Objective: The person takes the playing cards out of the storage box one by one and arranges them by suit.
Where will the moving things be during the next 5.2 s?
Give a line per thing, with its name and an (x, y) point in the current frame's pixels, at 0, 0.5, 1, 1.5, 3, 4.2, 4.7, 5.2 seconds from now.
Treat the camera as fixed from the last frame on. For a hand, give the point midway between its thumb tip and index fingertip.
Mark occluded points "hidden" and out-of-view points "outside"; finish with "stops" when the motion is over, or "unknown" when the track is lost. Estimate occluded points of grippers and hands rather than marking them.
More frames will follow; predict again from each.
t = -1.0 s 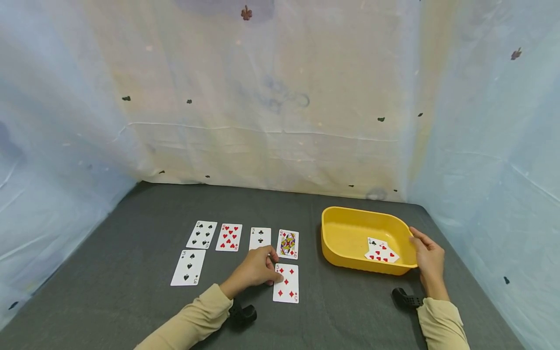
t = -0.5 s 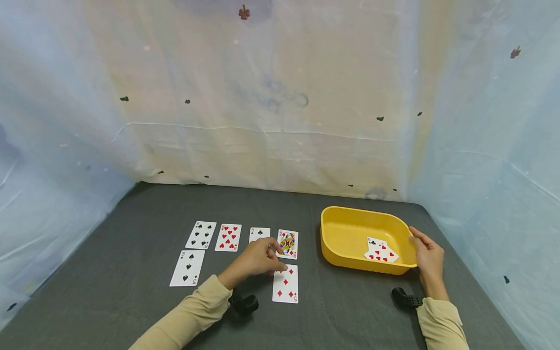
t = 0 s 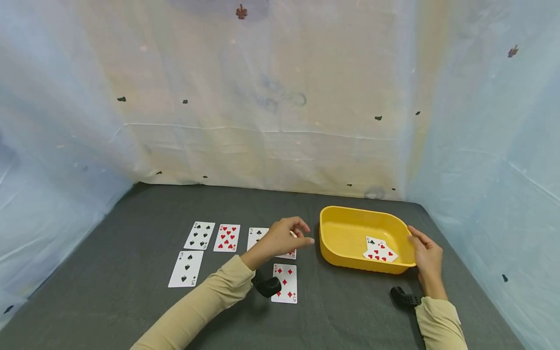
seven of hearts playing card: (381, 255) (381, 255) (381, 255) (381, 255) (378, 253) (369, 251) (367, 246) (369, 253)
left hand: (307, 239) (332, 226) (351, 227) (365, 238) (362, 250) (358, 248) (356, 245) (356, 240)

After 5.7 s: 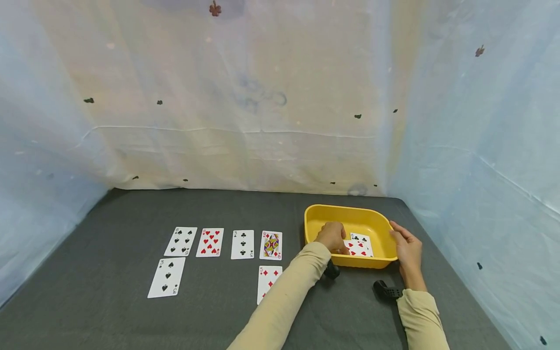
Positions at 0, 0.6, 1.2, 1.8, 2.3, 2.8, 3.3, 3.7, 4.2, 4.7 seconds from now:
seven of hearts playing card: (354, 249) (353, 248) (353, 246) (354, 236) (354, 226) (350, 222) (341, 219) (324, 221) (295, 226) (256, 230)
left hand: (343, 247) (342, 247) (341, 242) (340, 234) (342, 228) (338, 226) (328, 224) (310, 226) (281, 232) (242, 240)

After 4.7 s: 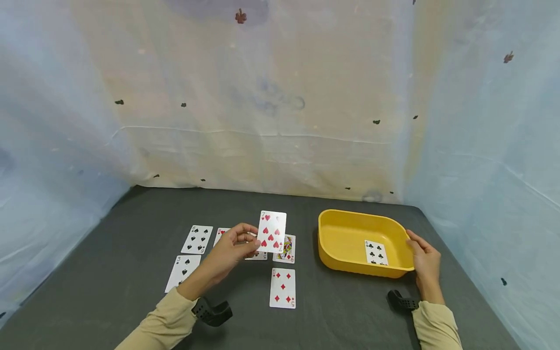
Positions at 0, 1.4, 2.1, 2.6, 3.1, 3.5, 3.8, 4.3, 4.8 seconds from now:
seven of hearts playing card: (271, 231) (217, 277) stops
left hand: (256, 241) (201, 283) (202, 286) (206, 281) (238, 260) (266, 250) (289, 245) (325, 231) (351, 229)

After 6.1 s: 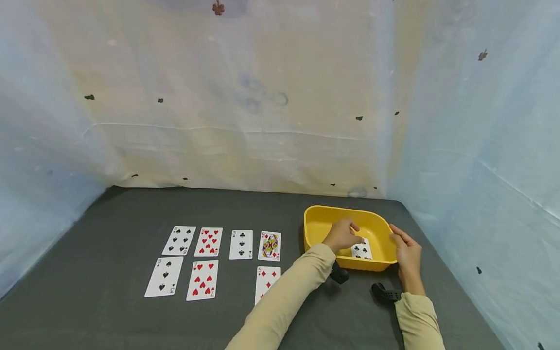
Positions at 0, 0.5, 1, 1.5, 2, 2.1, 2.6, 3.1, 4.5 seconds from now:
six of clubs playing card: (361, 249) (361, 248) (360, 247) (358, 244) (357, 239) (356, 237) (354, 236) (350, 227) (283, 232)
left hand: (358, 237) (354, 243) (351, 246) (348, 244) (347, 232) (346, 230) (348, 226) (343, 217) (271, 219)

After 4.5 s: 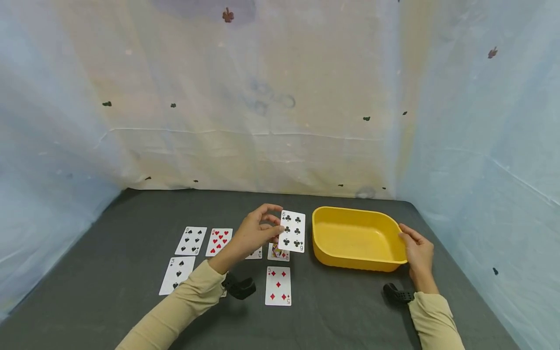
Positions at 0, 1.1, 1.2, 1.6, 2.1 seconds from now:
six of clubs playing card: (292, 231) (245, 279) (246, 282) stops
left hand: (280, 219) (236, 266) (236, 270) (237, 276) (237, 276)

